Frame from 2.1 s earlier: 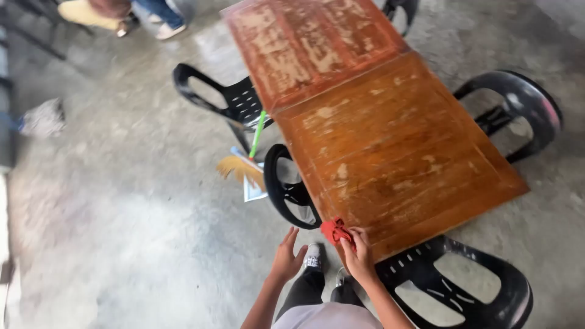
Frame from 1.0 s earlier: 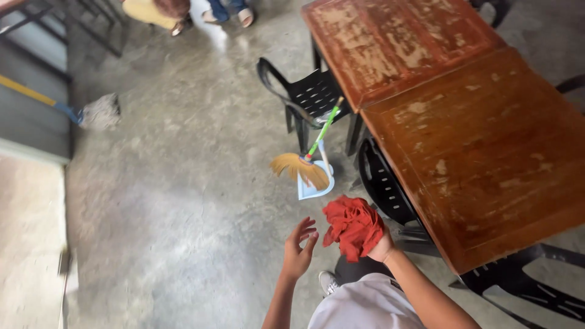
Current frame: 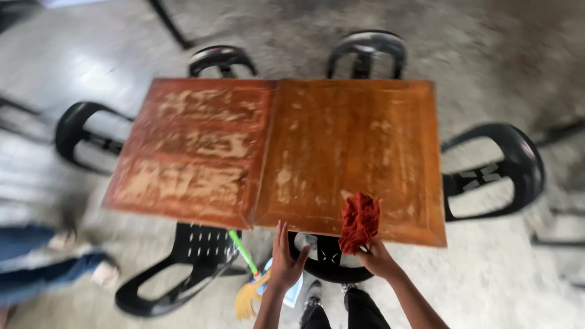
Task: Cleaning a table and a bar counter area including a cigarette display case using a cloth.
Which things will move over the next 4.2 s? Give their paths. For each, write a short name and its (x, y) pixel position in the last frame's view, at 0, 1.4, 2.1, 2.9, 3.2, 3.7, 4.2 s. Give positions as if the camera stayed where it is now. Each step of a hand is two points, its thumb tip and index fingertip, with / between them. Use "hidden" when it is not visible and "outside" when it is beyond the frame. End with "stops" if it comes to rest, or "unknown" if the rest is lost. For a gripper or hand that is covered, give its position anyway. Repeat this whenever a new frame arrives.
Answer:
red cloth: (360, 222) outside outside outside outside outside outside
left hand: (307, 247)/(285, 221) outside outside (504, 323)/(527, 275) (526, 328)/(533, 273) (489, 284)/(476, 233) outside
right hand: (354, 251)/(353, 233) outside outside outside outside outside outside

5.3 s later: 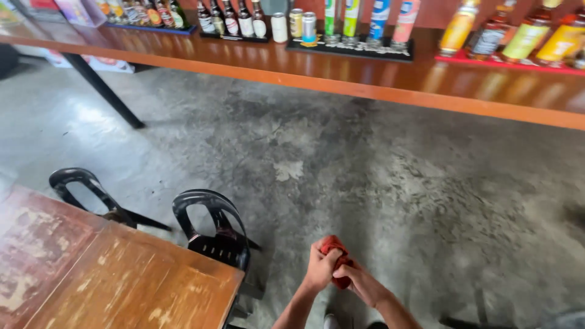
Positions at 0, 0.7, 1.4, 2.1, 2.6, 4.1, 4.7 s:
red cloth: (336, 259) (291, 129) (183, 89) (103, 33) (81, 31) outside outside
purple Tanduay Ice promo tent card: (80, 12) (80, 12) (80, 12) (80, 12) (80, 12) outside outside
left hand: (339, 247)/(342, 249) (289, 135)/(283, 127) (172, 89)/(167, 85) (80, 24)/(71, 23) (44, 17)/(45, 19) outside outside
right hand: (340, 268)/(334, 260) (299, 128)/(295, 124) (197, 85)/(195, 82) (110, 28)/(108, 35) (111, 27)/(109, 33) outside outside

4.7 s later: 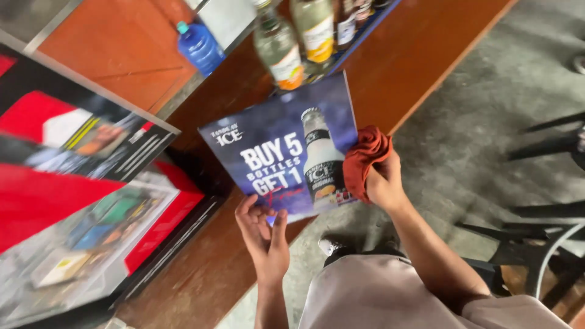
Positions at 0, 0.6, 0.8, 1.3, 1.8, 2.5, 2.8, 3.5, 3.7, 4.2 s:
red cloth: (366, 160) outside outside outside outside outside outside (300, 270) (266, 255) (202, 298)
purple Tanduay Ice promo tent card: (285, 152) (491, 166) outside outside outside outside stops
left hand: (284, 213)/(257, 196) (444, 212)/(424, 176) (544, 245)/(533, 194) outside outside outside outside (335, 303)/outside (295, 297)/outside outside
right hand: (359, 157)/(356, 153) (577, 232)/(574, 221) outside outside outside outside outside (311, 287)/(291, 304) (273, 274)/(251, 282) (209, 303)/(197, 292)

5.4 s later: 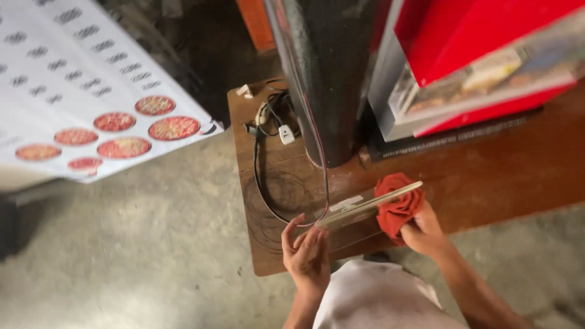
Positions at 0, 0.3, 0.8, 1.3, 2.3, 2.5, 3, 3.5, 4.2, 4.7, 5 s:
red cloth: (399, 205) (456, 224) outside outside outside outside outside outside outside outside outside
green advert in acrylic stand: (356, 210) (413, 217) outside outside outside outside outside outside outside outside hidden
left hand: (323, 231)/(319, 223) (363, 233)/(363, 220) outside outside outside outside outside outside outside outside outside
right hand: (392, 212)/(385, 190) (448, 237)/(443, 232) outside outside outside outside outside outside outside outside outside

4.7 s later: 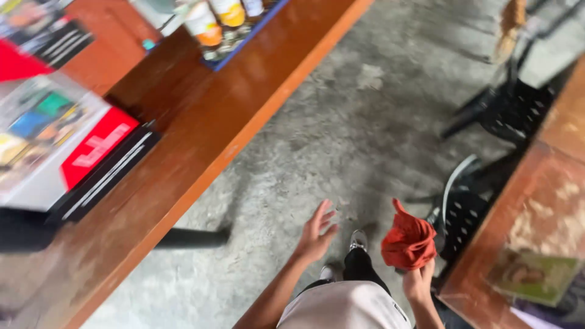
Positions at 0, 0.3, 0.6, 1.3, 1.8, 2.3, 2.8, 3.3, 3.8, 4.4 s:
red cloth: (409, 239) (325, 192) (303, 161) (202, 146) (152, 171) (101, 216) (98, 237) (62, 251) (30, 282) (2, 288)
left hand: (338, 226)/(327, 198) (272, 215)/(257, 198) (253, 181)/(238, 166) (120, 224)/(102, 219) (38, 251)/(19, 243) outside outside outside outside outside
right hand: (409, 252)/(410, 247) (339, 203)/(342, 183) (307, 169)/(307, 148) (209, 165)/(200, 138) (148, 188)/(143, 165) (100, 240)/(88, 219) (97, 266)/(89, 253) (61, 286)/(46, 267) (18, 321)/(23, 303) outside

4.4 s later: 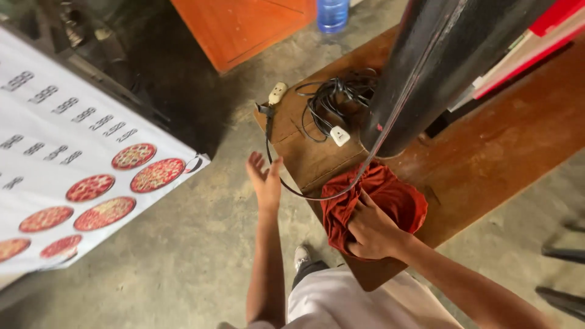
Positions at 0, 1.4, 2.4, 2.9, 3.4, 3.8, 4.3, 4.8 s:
red cloth: (375, 207) (450, 185) (375, 197) (368, 191) (353, 204) (427, 167) (414, 171) (373, 157)
left hand: (277, 158)/(258, 152) (333, 146)/(330, 125) (299, 155)/(287, 139) (274, 246)/(251, 230) (307, 254)/(292, 233) (319, 238)/(303, 217) (372, 193)/(345, 178) (377, 198)/(337, 180)
right hand: (347, 247)/(336, 212) (430, 203)/(449, 178) (364, 229)/(380, 227) (341, 231)/(355, 206) (342, 231)/(347, 221) (393, 188)/(410, 167) (415, 202)/(407, 177) (355, 203)/(354, 166)

